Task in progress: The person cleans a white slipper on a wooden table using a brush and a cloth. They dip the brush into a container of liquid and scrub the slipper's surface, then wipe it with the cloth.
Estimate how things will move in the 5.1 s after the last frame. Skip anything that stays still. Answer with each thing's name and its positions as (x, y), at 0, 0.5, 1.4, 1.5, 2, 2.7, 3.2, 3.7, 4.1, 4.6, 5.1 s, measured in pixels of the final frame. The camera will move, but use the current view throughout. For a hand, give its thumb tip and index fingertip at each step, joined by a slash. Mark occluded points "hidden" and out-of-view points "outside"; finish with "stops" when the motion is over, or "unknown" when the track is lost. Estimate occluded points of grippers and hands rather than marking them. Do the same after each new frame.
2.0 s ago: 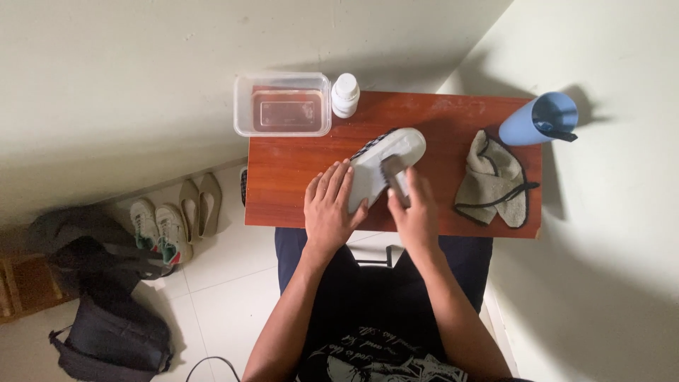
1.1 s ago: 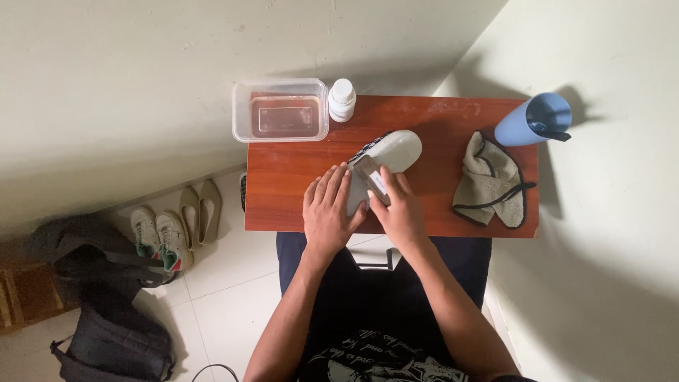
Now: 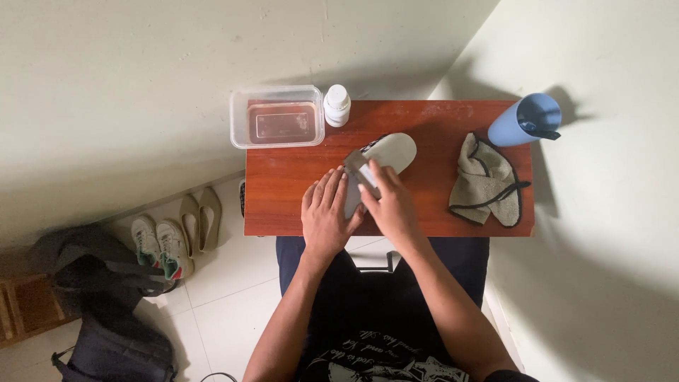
brown scrub brush with white label: (363, 174) (384, 162) (378, 180) (381, 178) (388, 180) (385, 176) (368, 173) (383, 160) (386, 169) (379, 190) (393, 181)
left hand: (363, 203)/(346, 173) (361, 202)/(345, 172) (362, 202)/(346, 172) (362, 201)/(346, 171) (362, 201)/(346, 172) (361, 201)/(345, 172) (362, 203)/(347, 174) (359, 201)/(352, 182) (362, 207)/(355, 190) stops
right hand: (360, 186)/(368, 160) (376, 176)/(391, 151) (373, 194)/(386, 168) (376, 191)/(387, 167) (380, 194)/(396, 172) (378, 188)/(395, 168) (365, 182)/(374, 160) (375, 175)/(390, 151) (380, 182)/(393, 159) (372, 203)/(384, 177) (386, 192)/(402, 168)

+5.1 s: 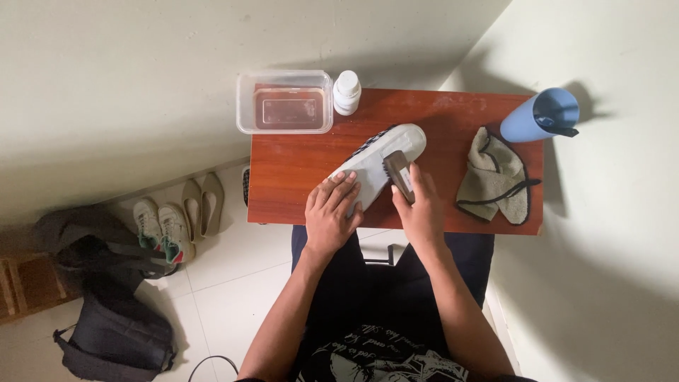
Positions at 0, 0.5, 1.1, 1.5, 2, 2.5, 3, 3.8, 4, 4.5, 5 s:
brown scrub brush with white label: (400, 176) (385, 177) (384, 161) (383, 159) (360, 175) (383, 176) (389, 184) (385, 175) (372, 174) (380, 163) (371, 172)
right hand: (392, 188)/(410, 164) (379, 189)/(392, 166) (378, 175)/(391, 150) (378, 173)/(390, 148) (357, 190)/(364, 162) (378, 188)/(390, 164) (382, 198)/(397, 171) (379, 189)/(393, 164) (369, 187)/(380, 162) (374, 178)/(389, 151) (364, 185)/(377, 160)

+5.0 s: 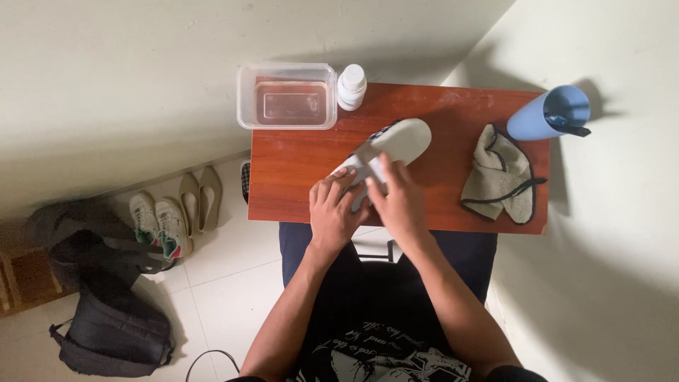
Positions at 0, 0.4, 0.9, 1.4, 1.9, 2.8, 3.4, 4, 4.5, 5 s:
brown scrub brush with white label: (373, 167) (370, 170) (387, 177) (388, 183) (381, 194) (391, 183) (364, 168) (390, 198) (370, 158) (390, 195)
right hand: (366, 180)/(380, 155) (365, 188)/(376, 159) (380, 192)/(393, 165) (380, 198)/(396, 171) (377, 208)/(385, 182) (384, 198)/(400, 170) (359, 183)/(369, 155) (384, 212)/(396, 184) (364, 173)/(376, 146) (382, 208)/(397, 181)

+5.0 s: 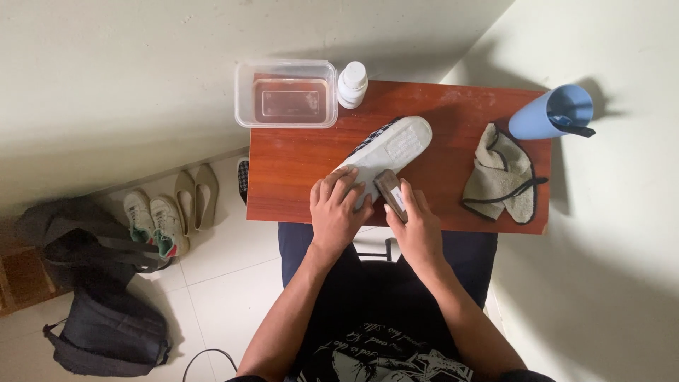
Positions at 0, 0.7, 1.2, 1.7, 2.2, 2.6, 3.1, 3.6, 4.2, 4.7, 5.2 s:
brown scrub brush with white label: (393, 194) (383, 169) (392, 175) (384, 163) (400, 179) (384, 152) (398, 187) (368, 170) (371, 167) (375, 174) (380, 186)
right hand: (384, 208)/(399, 181) (377, 184)/(391, 156) (383, 188)/(399, 163) (378, 177)/(392, 152) (391, 192)/(407, 167) (377, 166)/(391, 140) (389, 198)/(405, 174) (364, 183)/(375, 157) (367, 180)/(379, 153) (372, 188)/(383, 162) (377, 196)/(386, 172)

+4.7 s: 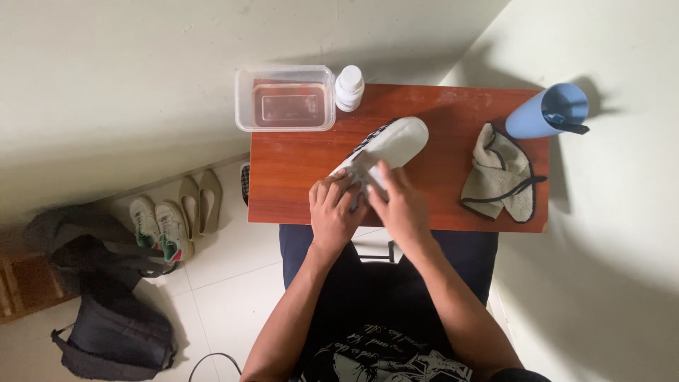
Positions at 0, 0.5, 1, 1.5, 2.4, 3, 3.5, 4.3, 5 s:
brown scrub brush with white label: (372, 174) (377, 186) (384, 192) (382, 193) (364, 171) (368, 171) (375, 173) (387, 182) (368, 179)
right hand: (369, 188)/(380, 162) (375, 196)/(383, 172) (379, 205)/(389, 179) (377, 206)/(388, 180) (361, 184)/(372, 157) (367, 181)/(376, 156) (373, 186)/(384, 160) (381, 198)/(394, 170) (365, 194)/(374, 166)

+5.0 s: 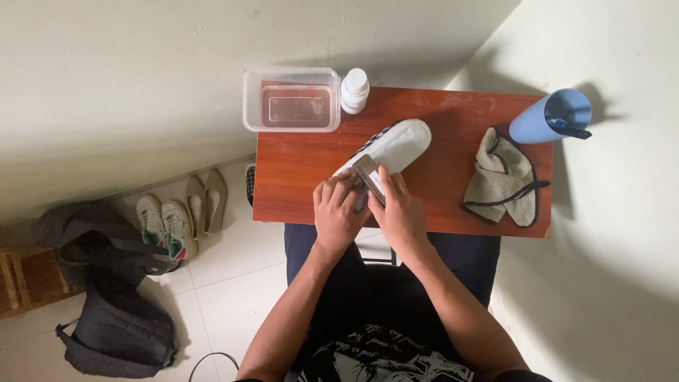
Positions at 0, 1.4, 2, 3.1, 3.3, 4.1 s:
brown scrub brush with white label: (372, 179) (374, 165) (395, 199) (400, 182) (385, 156) (397, 180)
right hand: (369, 194)/(379, 167) (368, 180)/(382, 155) (389, 211)/(403, 185) (392, 193)/(407, 168) (379, 169)/(394, 144) (392, 196)/(408, 172)

